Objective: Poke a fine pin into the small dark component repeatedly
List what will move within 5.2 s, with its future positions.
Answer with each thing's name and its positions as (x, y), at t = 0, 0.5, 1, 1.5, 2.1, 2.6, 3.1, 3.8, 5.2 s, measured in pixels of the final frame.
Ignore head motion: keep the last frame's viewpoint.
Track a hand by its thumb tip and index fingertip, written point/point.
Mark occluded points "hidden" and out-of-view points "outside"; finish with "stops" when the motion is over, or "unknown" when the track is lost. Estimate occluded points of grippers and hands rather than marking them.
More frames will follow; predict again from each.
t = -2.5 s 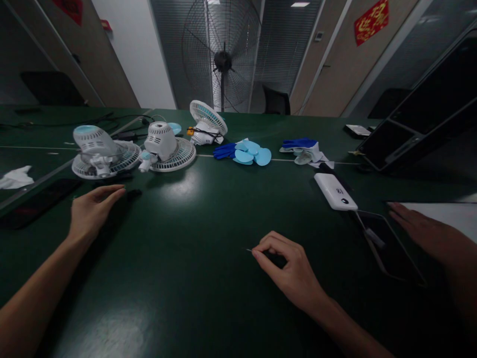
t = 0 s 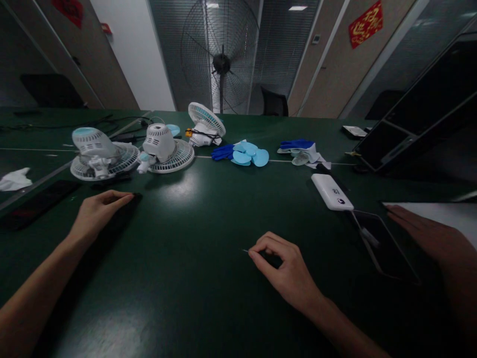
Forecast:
fine metal pin: (245, 251) (249, 256) (243, 261) (244, 247) (248, 243) stops
small black plastic component: (137, 196) (230, 255) (233, 259) (236, 261) (150, 200) (143, 201) stops
tiny green circuit board: hidden (224, 253) (229, 258) hidden hidden hidden hidden (122, 196) hidden
left hand: (134, 196)/(130, 196) (227, 258)/(230, 256) (229, 265)/(239, 243) (230, 270)/(239, 246) (148, 206)/(148, 194) (126, 216)/(128, 198) unknown
right hand: (254, 252)/(252, 260) (256, 257)/(255, 265) (252, 262)/(248, 268) (253, 251)/(247, 254) (257, 247)/(254, 252) stops

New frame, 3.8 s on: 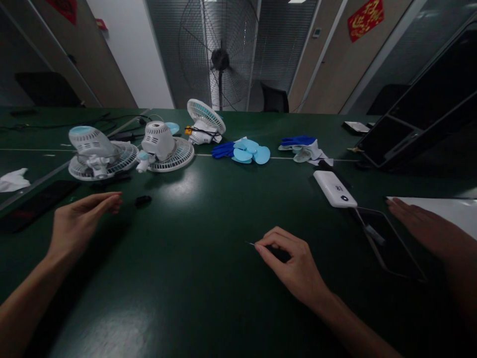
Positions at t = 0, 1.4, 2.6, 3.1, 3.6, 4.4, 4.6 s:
fine metal pin: (252, 244) (252, 244) (253, 253) (256, 261) (248, 260) (261, 239) (261, 239)
small black plastic component: (143, 201) (145, 199) (240, 256) (244, 260) (241, 260) (155, 201) (150, 201)
tiny green circuit board: (121, 196) hidden (238, 255) (245, 259) (239, 259) hidden hidden
left hand: (119, 200)/(118, 194) (140, 201)/(135, 196) (236, 258)/(239, 254) (241, 266)/(248, 259) (242, 267)/(247, 261) (158, 207)/(159, 200) (149, 207)/(146, 197)
right hand: (260, 247)/(257, 251) (259, 247)/(257, 252) (260, 256)/(257, 260) (264, 264)/(263, 268) (257, 263)/(253, 267) (269, 243)/(266, 247) (269, 243)/(266, 248)

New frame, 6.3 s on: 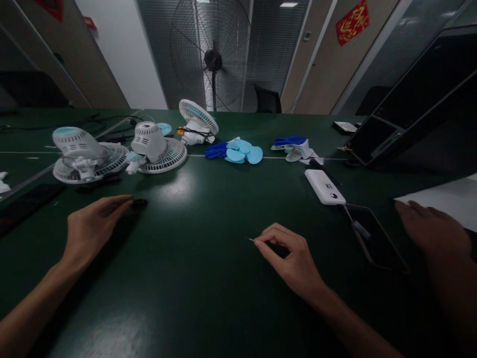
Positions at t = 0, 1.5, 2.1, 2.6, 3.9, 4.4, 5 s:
fine metal pin: (251, 240) (251, 239) (251, 239) (251, 241) (246, 257) (234, 262) (252, 242)
small black plastic component: (139, 204) (144, 203) (144, 203) (144, 204) (235, 258) (230, 263) (177, 216)
left hand: (131, 205)/(129, 198) (141, 205)/(135, 200) (138, 209)/(136, 201) (140, 214)/(142, 203) (234, 264)/(240, 257) (235, 265)/(241, 260) (173, 223)/(178, 215)
right hand: (258, 243)/(256, 248) (258, 242)/(256, 246) (258, 243)/(256, 247) (258, 243)/(257, 248) (255, 260)/(253, 263) (246, 261)/(244, 266) (259, 245)/(257, 249)

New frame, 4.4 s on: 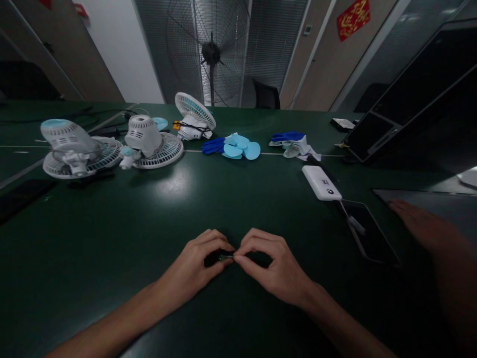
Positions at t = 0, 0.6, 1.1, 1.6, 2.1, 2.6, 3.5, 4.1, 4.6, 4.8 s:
fine metal pin: (230, 257) (249, 237) (247, 237) (248, 238) (247, 238) (247, 237) (246, 237) (246, 239) (245, 242) (246, 246)
small black plastic component: (226, 258) (173, 212) (125, 197) (125, 197) (125, 197) (125, 197) (124, 196) (126, 198) (234, 245) (233, 246)
tiny green circuit board: (223, 257) hidden hidden hidden (114, 192) (125, 192) (122, 195) (174, 217) (233, 244) (233, 246)
left hand: (231, 259)/(237, 255) (169, 219)/(174, 211) (120, 207)/(115, 195) (107, 207)/(104, 202) (113, 198)/(110, 191) (125, 198)/(120, 193) (121, 197)/(117, 194) (129, 205)/(126, 197) (234, 248)/(239, 245) (231, 251)/(239, 241)
right hand: (242, 256)/(240, 261) (255, 240)/(254, 244) (255, 240)/(253, 245) (255, 241)/(253, 245) (255, 239)/(253, 244) (253, 239)/(252, 244) (253, 239)/(252, 244) (253, 241)/(252, 246) (254, 245)/(252, 250) (255, 247)/(252, 251)

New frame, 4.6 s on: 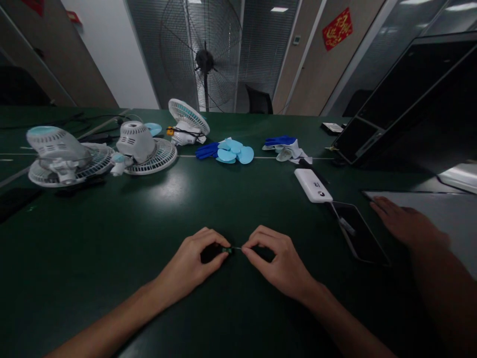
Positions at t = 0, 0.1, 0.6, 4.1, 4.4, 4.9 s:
fine metal pin: (238, 248) (239, 251) (237, 253) (243, 238) stops
small black plastic component: (227, 251) (226, 252) (227, 254) (130, 212) stops
tiny green circuit board: (227, 250) (226, 252) (228, 253) hidden (149, 231) hidden
left hand: (227, 254)/(232, 250) (225, 257)/(232, 247) (228, 259)/(233, 256) (138, 245)/(147, 236) (144, 241)/(150, 228) (142, 231)/(142, 220)
right hand: (247, 250)/(245, 255) (248, 252)/(245, 256) (242, 253)/(239, 258) (249, 240)/(247, 246) stops

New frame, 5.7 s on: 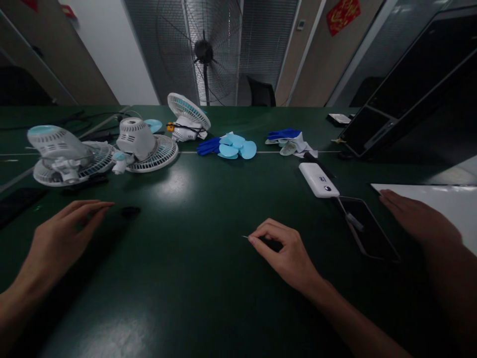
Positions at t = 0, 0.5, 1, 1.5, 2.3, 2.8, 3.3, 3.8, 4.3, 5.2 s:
fine metal pin: (245, 237) (246, 236) (245, 237) (245, 237) (244, 237) (241, 242) (236, 255) (233, 256) (232, 256) (244, 237)
small black plastic component: (131, 211) (131, 211) (131, 211) (131, 211) (135, 209) (188, 236) (223, 254) (221, 257) (221, 257) (142, 210)
left hand: (107, 216)/(112, 206) (107, 211)/(107, 202) (115, 212)/(114, 204) (126, 212)/(125, 205) (131, 213)/(131, 205) (182, 239)/(187, 233) (220, 260)/(227, 250) (223, 260)/(228, 254) (222, 263)/(228, 256) (142, 216)/(146, 209)
right hand: (253, 238)/(251, 244) (252, 239)/(251, 244) (252, 239)/(251, 244) (252, 239)/(251, 244) (252, 239)/(251, 244) (249, 244)/(247, 248) (245, 258)/(241, 259) (242, 258)/(239, 261) (241, 257)/(238, 261) (251, 241)/(248, 243)

